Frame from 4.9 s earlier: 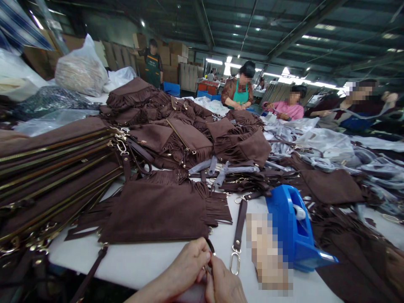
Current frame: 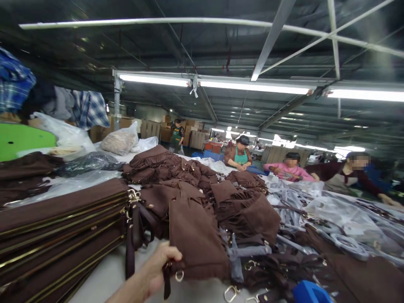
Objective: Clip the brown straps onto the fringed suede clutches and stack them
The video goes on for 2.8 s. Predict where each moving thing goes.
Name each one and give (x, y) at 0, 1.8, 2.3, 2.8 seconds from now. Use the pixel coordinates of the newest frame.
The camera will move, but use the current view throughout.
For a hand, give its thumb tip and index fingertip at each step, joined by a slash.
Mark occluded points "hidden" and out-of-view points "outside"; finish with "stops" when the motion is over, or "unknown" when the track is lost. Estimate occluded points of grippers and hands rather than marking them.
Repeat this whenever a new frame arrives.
brown fringed suede clutch: hidden (192, 277) outside outside

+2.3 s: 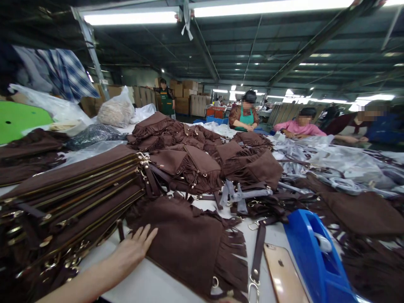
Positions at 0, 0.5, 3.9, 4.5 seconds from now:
brown fringed suede clutch: (186, 242) (175, 233) stops
brown strap with gold clasp: (258, 254) (257, 251) hidden (225, 289)
left hand: (132, 241)/(155, 231) outside/(219, 270) (206, 299)/(212, 302) (208, 280)/(214, 271)

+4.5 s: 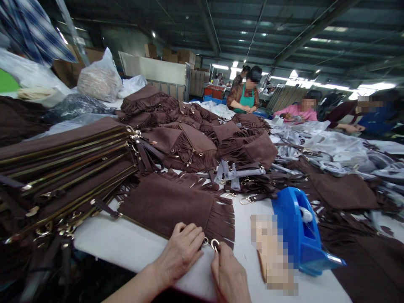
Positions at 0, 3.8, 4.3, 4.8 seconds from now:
brown fringed suede clutch: (170, 207) (34, 103) stops
brown fringed suede clutch: hidden (191, 199) (188, 167) (187, 207)
left hand: (201, 244)/(207, 237) (171, 194)/(167, 192) (192, 164)/(197, 157) (183, 228)/(193, 212)

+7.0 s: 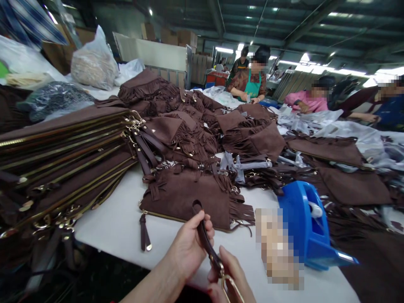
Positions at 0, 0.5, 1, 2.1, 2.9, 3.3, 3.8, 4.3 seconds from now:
brown fringed suede clutch: (188, 199) (188, 199) (188, 199) (182, 201) (179, 204) stops
brown strap with gold clasp: (208, 244) (243, 270) (222, 262) hidden (233, 235) (229, 234) (224, 232) (223, 229)
left hand: (203, 212)/(207, 217) (222, 248)/(211, 268) (220, 236)/(219, 256) (224, 218)/(228, 218) (218, 225)/(221, 232) (219, 239)/(220, 240) (217, 232)/(219, 238) (219, 229)/(223, 235)

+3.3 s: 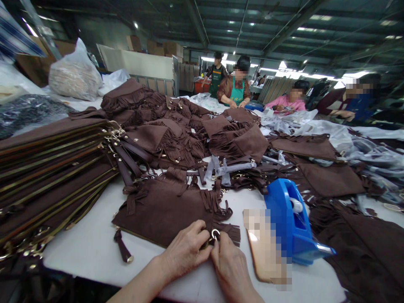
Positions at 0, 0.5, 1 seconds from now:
left hand: (206, 246)/(207, 247) (204, 238)/(206, 245) (205, 235)/(210, 241)

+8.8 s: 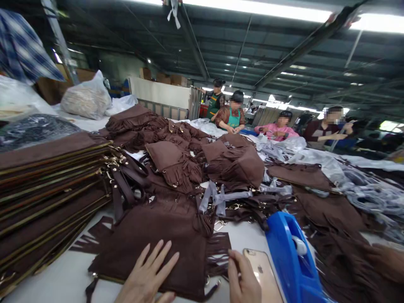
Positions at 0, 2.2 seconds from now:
left hand: (170, 288)/(180, 256) (235, 302)/outside
right hand: (229, 259)/(225, 252) (245, 293)/(240, 302)

